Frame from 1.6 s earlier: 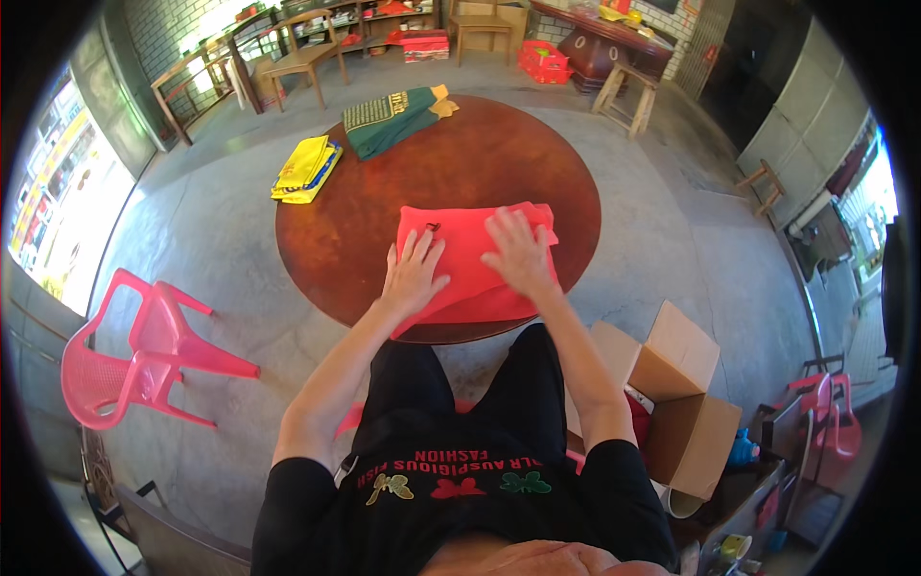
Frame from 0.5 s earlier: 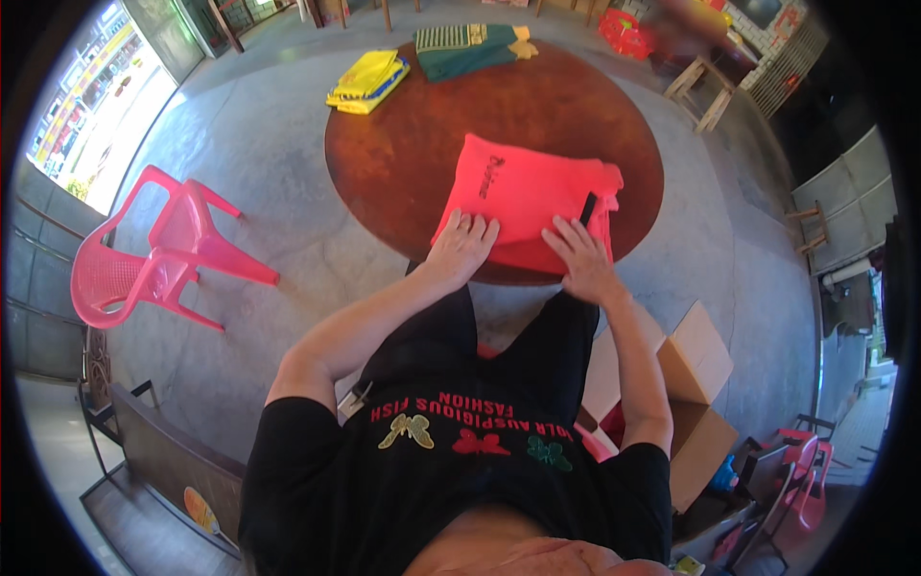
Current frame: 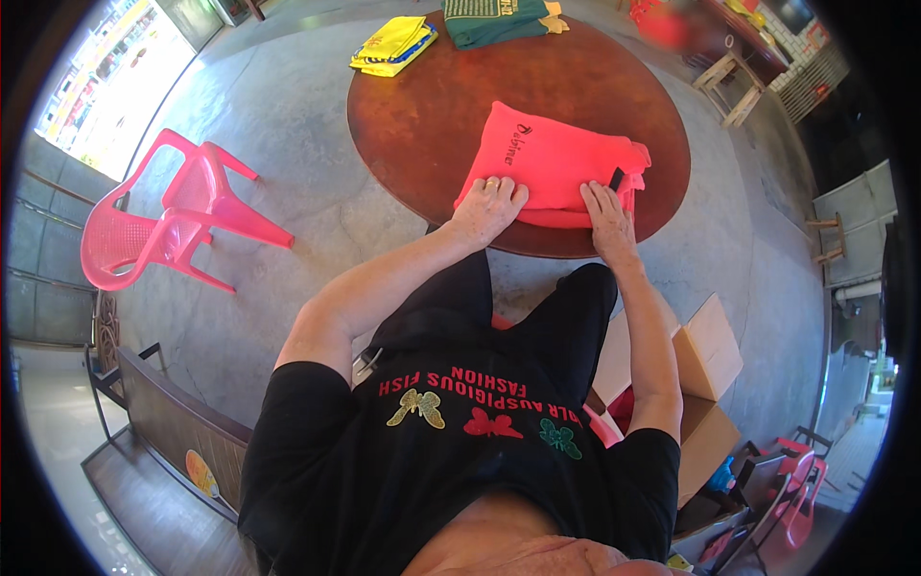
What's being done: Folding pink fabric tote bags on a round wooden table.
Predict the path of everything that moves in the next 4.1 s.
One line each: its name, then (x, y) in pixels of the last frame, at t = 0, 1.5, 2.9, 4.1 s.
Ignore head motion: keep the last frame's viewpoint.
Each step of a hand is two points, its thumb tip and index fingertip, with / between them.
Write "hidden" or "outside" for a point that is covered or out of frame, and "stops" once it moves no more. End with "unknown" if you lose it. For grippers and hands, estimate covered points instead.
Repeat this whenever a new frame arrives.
pink fabric tote bag: (554, 167) (525, 156) (527, 167) (524, 168)
left hand: (504, 205)/(515, 189) (514, 145)/(504, 113) (516, 161)/(504, 127) (513, 162)/(501, 132)
right hand: (598, 214)/(585, 184) (533, 147)/(546, 124) (518, 173)/(524, 140) unknown

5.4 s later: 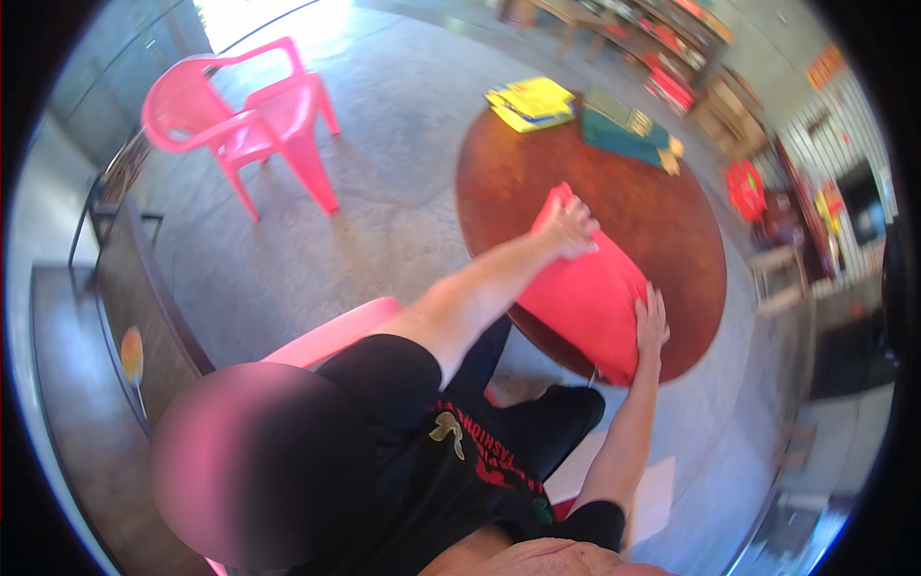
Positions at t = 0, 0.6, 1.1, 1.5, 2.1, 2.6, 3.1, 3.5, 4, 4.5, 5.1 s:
pink fabric tote bag: (587, 288) (590, 291) (601, 289) (611, 320) (600, 293) (598, 293) (598, 286) (606, 272) (606, 280) (613, 276) (610, 251)
left hand: (596, 249)/(594, 225) (601, 382)/(633, 347) (598, 366)/(631, 346) (588, 302)/(604, 291) (543, 246)/(561, 228) (568, 253)/(578, 227) (581, 237)/(585, 210) (591, 229)/(589, 200) (581, 221)/(584, 194) (657, 279)/(668, 250) (631, 249)/(634, 229)
right hand: (640, 301)/(653, 283) (632, 319)/(636, 300) (637, 316)/(641, 309) (619, 322)/(636, 315) (614, 328)/(625, 317) (631, 302)/(652, 285) (601, 280)/(624, 264) (614, 267)/(635, 247) (551, 344)/(582, 312) outside outside

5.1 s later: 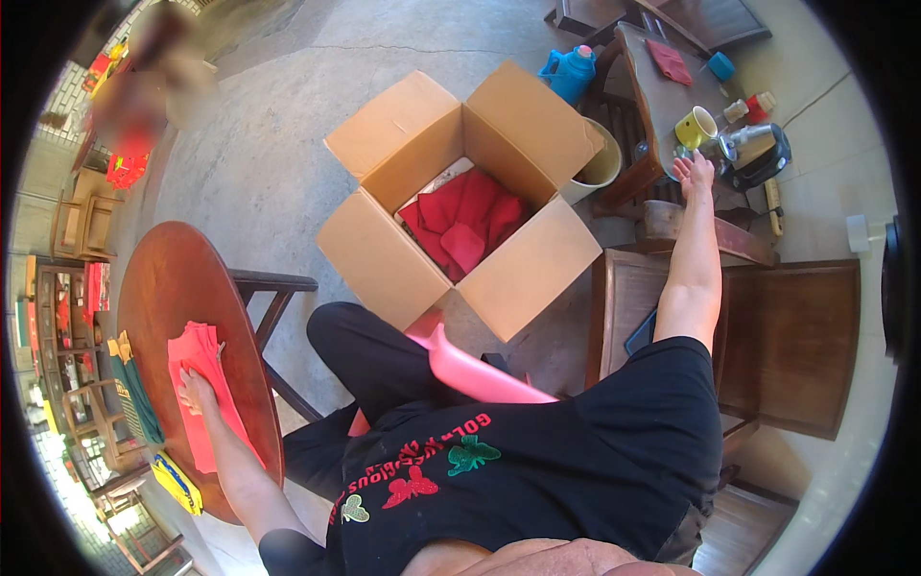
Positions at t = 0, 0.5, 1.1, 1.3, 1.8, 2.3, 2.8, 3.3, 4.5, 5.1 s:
yellow mug: (696, 127) (696, 127) (551, 51) (351, 115) (152, 533) hidden hidden hidden (688, 134) (697, 127)
left hand: (191, 366)/(180, 369) (193, 372)/(184, 371) (203, 393)/(187, 397) (200, 388)/(182, 390) (194, 389)/(177, 390) (194, 398)/(177, 399) unknown
right hand: (697, 147)/(699, 153) (693, 133)/(683, 139) (587, 84)/(580, 94) (407, 121)/(422, 119) (147, 561)/(137, 509) unknown

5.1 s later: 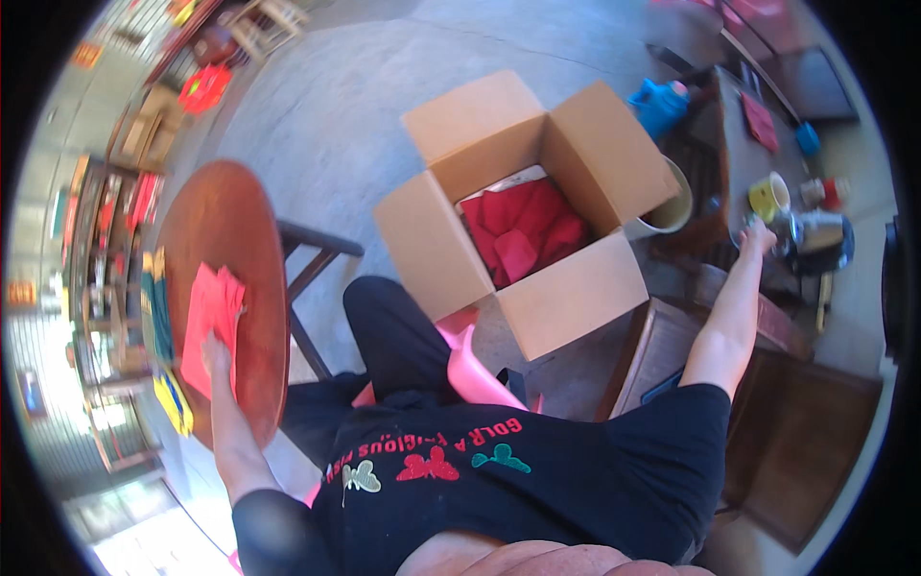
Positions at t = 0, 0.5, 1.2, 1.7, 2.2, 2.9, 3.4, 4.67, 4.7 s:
pink fabric tote bag: (213, 328) (208, 348) (207, 359) (219, 365) (233, 376) (233, 370) (225, 379) (239, 367) (239, 365)
left hand: (221, 340)/(214, 327) (226, 340)/(219, 331) (213, 372)/(199, 371) (230, 386)/(214, 382) (224, 372)/(206, 365) (217, 368)/(200, 366) (253, 399)/(233, 386) (223, 362)/(209, 357) (223, 362)/(209, 356)
right hand: (758, 210)/(761, 215) (432, 124)/(425, 102) (226, 314)/(213, 303) (243, 323)/(228, 310) (232, 363)/(217, 342) (229, 360)/(214, 338) (265, 388)/(251, 379) (227, 350)/(215, 332) (227, 347)/(217, 330)

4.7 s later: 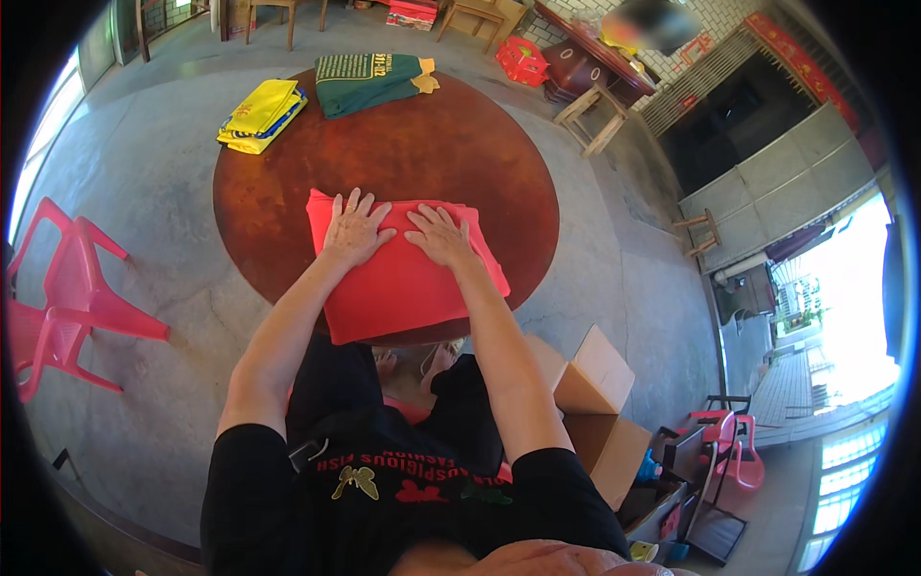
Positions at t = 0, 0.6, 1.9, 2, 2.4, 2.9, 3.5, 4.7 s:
left hand: (390, 233)/(384, 204) (394, 234)/(388, 205) (376, 262)/(376, 232) (394, 249)/(390, 218) (403, 241)/(404, 210) (405, 244)/(404, 224) (395, 257)/(398, 224) (368, 282)/(361, 243)
right hand: (408, 236)/(416, 212) (422, 233)/(427, 216) (462, 260)/(469, 234) (442, 247)/(450, 221) (435, 233)/(437, 217) (445, 240)/(446, 221) (400, 272)/(400, 241) (476, 270)/(472, 248)

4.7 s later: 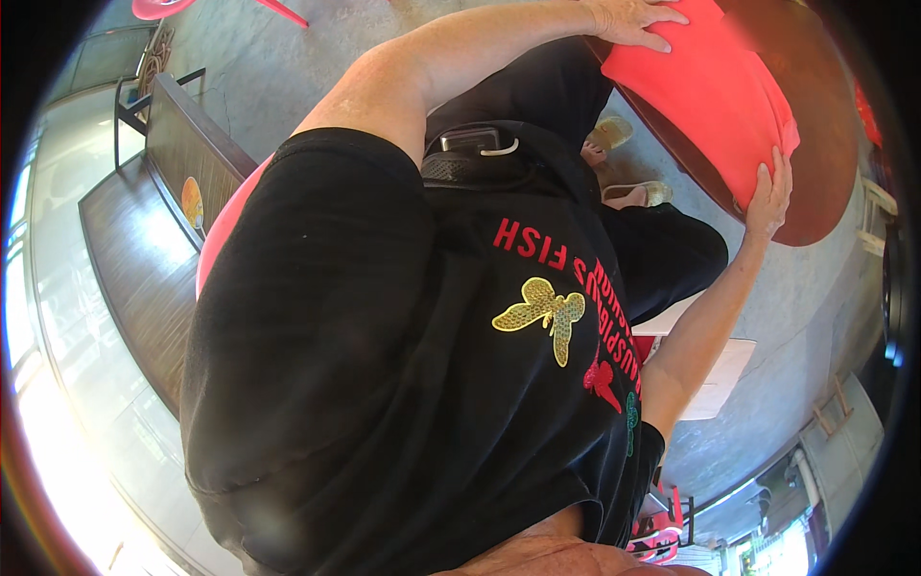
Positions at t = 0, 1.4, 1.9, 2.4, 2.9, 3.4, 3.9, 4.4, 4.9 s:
pink fabric tote bag: (712, 98) (720, 91) (719, 87) (710, 92) (702, 95) (684, 117) (716, 100) (811, 42) (722, 54)
left hand: (667, 51)/(685, 19) (700, 81)/(721, 54) (702, 68)/(717, 50) (748, 48)/(741, 28) (731, 32)/(718, 12) (655, 26)/(666, 15) outside outside (643, 45)/(657, 40)
right hand: (764, 165)/(775, 146) (754, 180)/(775, 161) (757, 167)/(777, 151) (742, 68)/(749, 52) (785, 129)/(794, 117) (751, 136)/(754, 114) (802, 160)/(798, 134) (821, 186)/(845, 172) (731, 80)/(783, 47)

